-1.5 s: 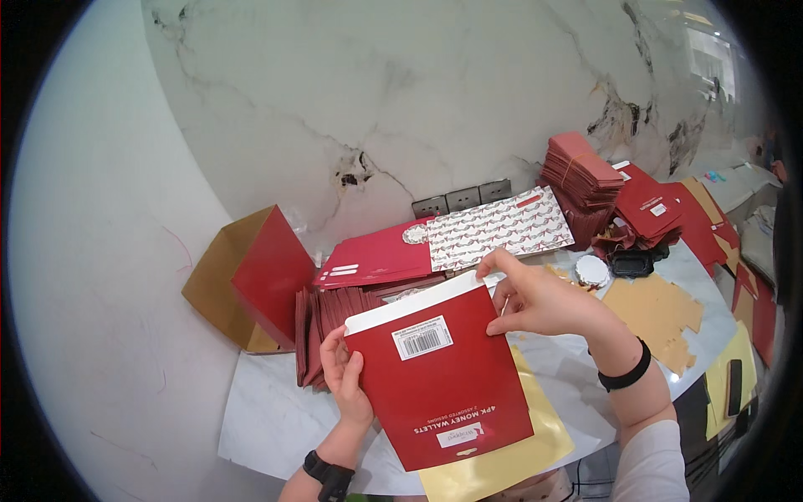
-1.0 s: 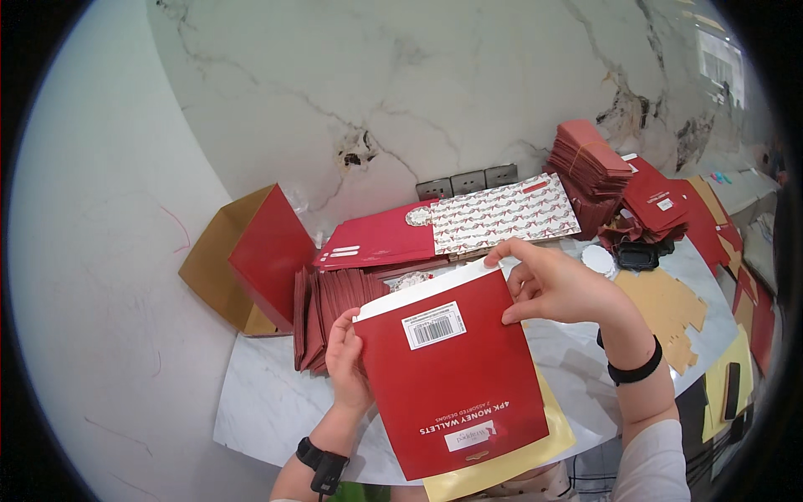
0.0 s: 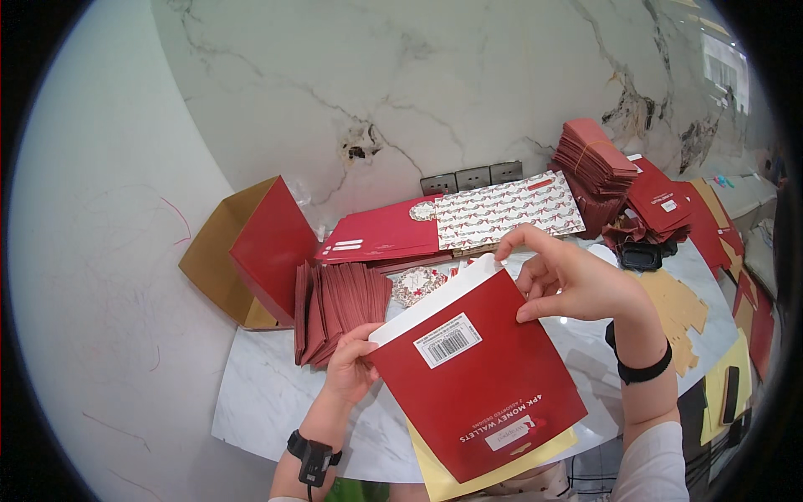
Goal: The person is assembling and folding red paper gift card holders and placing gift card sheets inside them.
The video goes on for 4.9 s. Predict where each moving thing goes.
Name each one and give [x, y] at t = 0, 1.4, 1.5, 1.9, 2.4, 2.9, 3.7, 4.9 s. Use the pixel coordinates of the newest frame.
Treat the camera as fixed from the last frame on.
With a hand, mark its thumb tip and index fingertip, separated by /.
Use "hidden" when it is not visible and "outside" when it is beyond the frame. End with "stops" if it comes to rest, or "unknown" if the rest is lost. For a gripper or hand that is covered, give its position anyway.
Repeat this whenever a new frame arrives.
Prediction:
red money wallet package: [477, 375] [478, 373] [481, 372] [486, 380] [478, 382] [483, 386] [477, 391] [453, 439]
left hand: [371, 343]/[390, 326] [384, 336]/[370, 319] [389, 335]/[381, 323] [395, 339]/[388, 334] [388, 329]/[383, 330] [395, 340]/[393, 319] [390, 345]/[399, 329] [426, 381]/[443, 362]
right hand: [522, 321]/[504, 271] [518, 279]/[526, 273] [517, 277]/[524, 271] [514, 286]/[525, 279] [514, 293]/[517, 279] [513, 292]/[499, 269] [521, 304]/[495, 300] [497, 359]/[478, 358]

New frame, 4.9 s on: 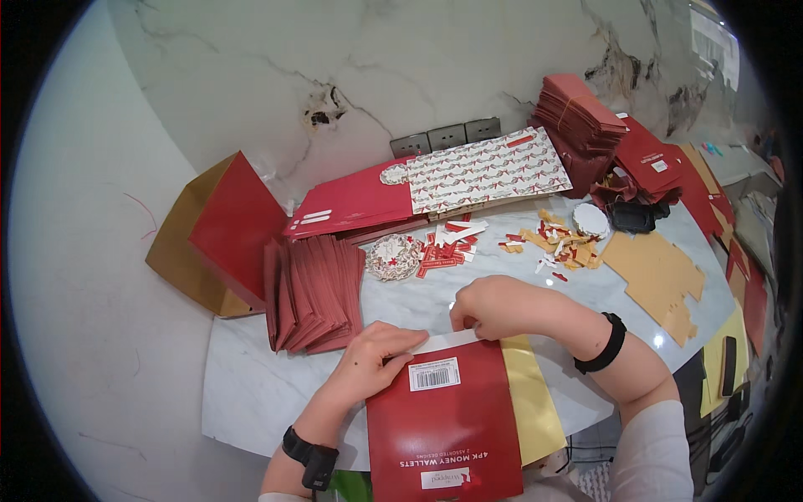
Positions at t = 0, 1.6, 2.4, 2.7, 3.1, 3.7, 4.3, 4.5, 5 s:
red money wallet package: [443, 419] [436, 435] [436, 434] [435, 432] [436, 431] [434, 430] [433, 431] [432, 433] [433, 437]
left hand: [410, 358]/[427, 336] [405, 372]/[417, 355] [401, 363]/[409, 361] [394, 372]/[410, 366] [396, 378]/[406, 362] [403, 368]/[402, 357] [394, 369]/[391, 356] [392, 371]/[392, 356] [403, 388]/[397, 372]
right hand: [484, 330]/[465, 330] [457, 362]/[453, 352] [457, 360]/[449, 351] [471, 375]/[465, 367] [485, 375]/[478, 367] [497, 354]/[495, 350] [488, 348]/[487, 344] [482, 354]/[482, 344] [481, 359]/[475, 351]

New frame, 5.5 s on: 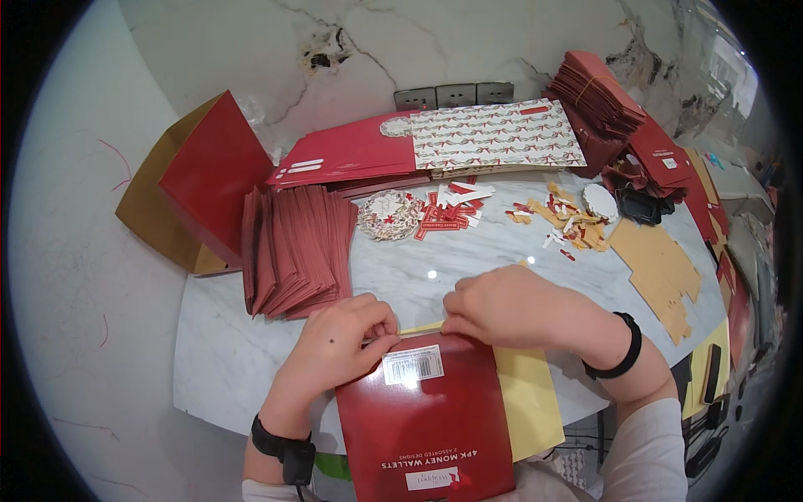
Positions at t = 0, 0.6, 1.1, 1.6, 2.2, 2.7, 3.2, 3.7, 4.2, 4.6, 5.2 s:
red money wallet package: [424, 415] [420, 389] [407, 397] [421, 406] [418, 409] [414, 413] [446, 381] [490, 386] [490, 394] [494, 395] [501, 387]
left hand: [394, 345]/[388, 335] [399, 318]/[384, 309] [425, 346]/[399, 314] [421, 348]/[393, 330] [423, 354]/[395, 344] [411, 346]/[393, 342] [360, 292]/[372, 289] [386, 344]/[402, 328] [399, 341]/[412, 332] [401, 344]/[414, 334] [409, 364]/[422, 327]
right hand: [458, 328]/[468, 315] [438, 294]/[453, 313] [436, 291]/[426, 305] [453, 318]/[437, 320] [449, 338]/[438, 329] [448, 340]/[443, 327] [482, 287]/[469, 278] [502, 291]/[488, 286] [489, 326]/[483, 309] [486, 323]/[491, 308] [499, 312]/[504, 299]

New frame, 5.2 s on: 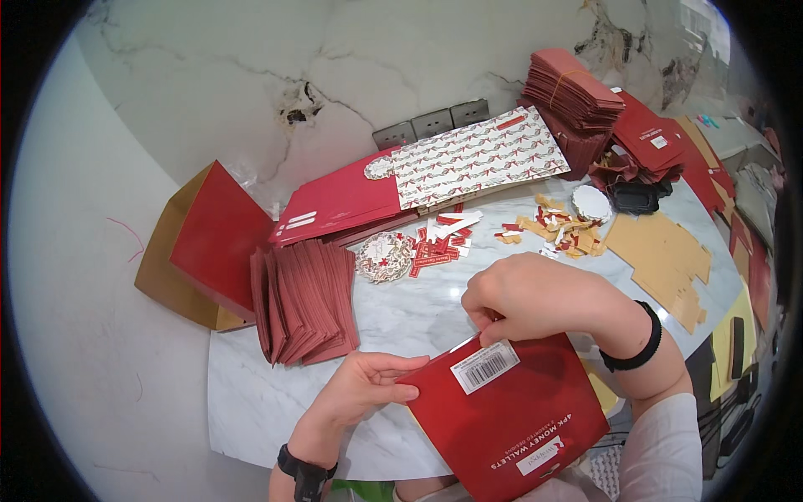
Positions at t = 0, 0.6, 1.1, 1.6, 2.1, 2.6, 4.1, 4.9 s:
red money wallet package: [504, 408] [436, 387] [438, 388] [418, 381] [384, 368] [415, 428] [440, 429] [449, 424]
yellow sticker backing sheet: [600, 392] [600, 392] [600, 392] [600, 392] [600, 392] [521, 394] [521, 378] [514, 372]
left hand: [415, 395]/[426, 358] [340, 325]/[346, 323] [343, 328]/[336, 342] [313, 321]/[311, 336] [268, 312]/[271, 321] [341, 339]/[327, 346] [413, 358]/[416, 349] [411, 357]/[419, 347]
right hand: [494, 338]/[497, 324] [443, 331]/[424, 301] [445, 316]/[434, 297] [446, 295]/[441, 281] [440, 295]/[429, 270] [496, 345]/[480, 305] [469, 320]/[470, 314] [473, 324]/[478, 321]

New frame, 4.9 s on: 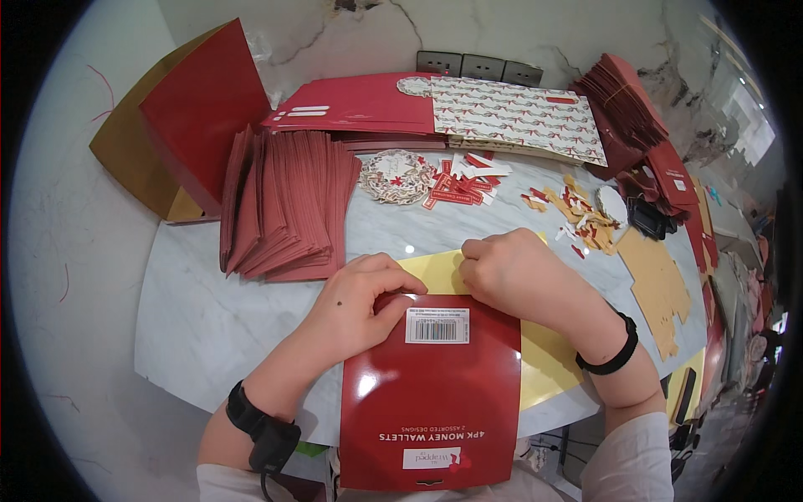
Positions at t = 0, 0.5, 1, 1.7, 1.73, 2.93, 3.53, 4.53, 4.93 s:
red money wallet package: [432, 389] [438, 394] [436, 395] [441, 402] [441, 402] [439, 401] [437, 401] stops
left hand: [404, 301]/[415, 291] [417, 315]/[415, 299] [422, 315]/[416, 301] [423, 325]/[415, 313] [424, 325]/[415, 314] [419, 325]/[423, 309] [419, 324]/[417, 311] [418, 324]/[426, 305] [412, 329]/[423, 311]
right hand: [480, 281]/[485, 279] [477, 273]/[483, 268] [473, 278]/[484, 275] [477, 284]/[487, 276] [476, 284]/[485, 276] [479, 265]/[482, 256] [465, 301]/[469, 287] [463, 317]/[462, 306] [457, 325]/[444, 311]

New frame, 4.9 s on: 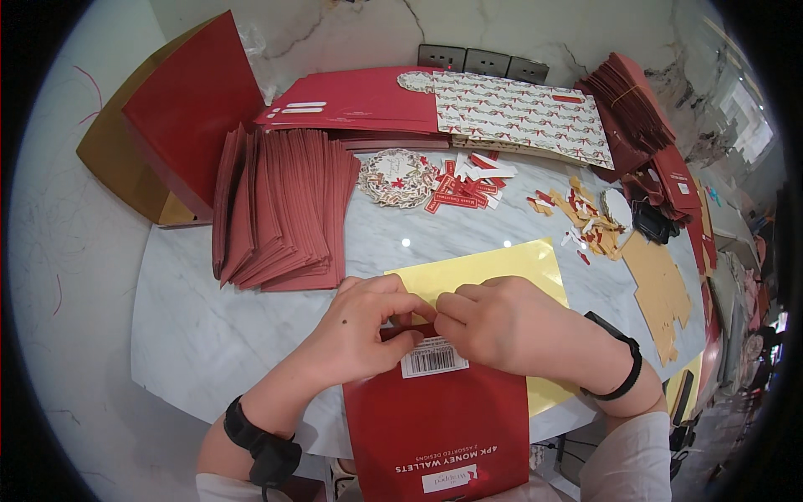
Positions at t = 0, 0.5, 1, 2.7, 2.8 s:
red money wallet package: [437, 414] [438, 417] [439, 412] [429, 343] [435, 351]
left hand: [415, 339]/[426, 320] [411, 342]/[423, 322] [407, 340]/[424, 322] [290, 286]/[300, 263] [297, 292]/[308, 274]
right hand: [462, 336]/[449, 322] [465, 342]/[456, 328] [435, 333]/[457, 317] [663, 231]/[647, 219] [665, 211]/[651, 203]

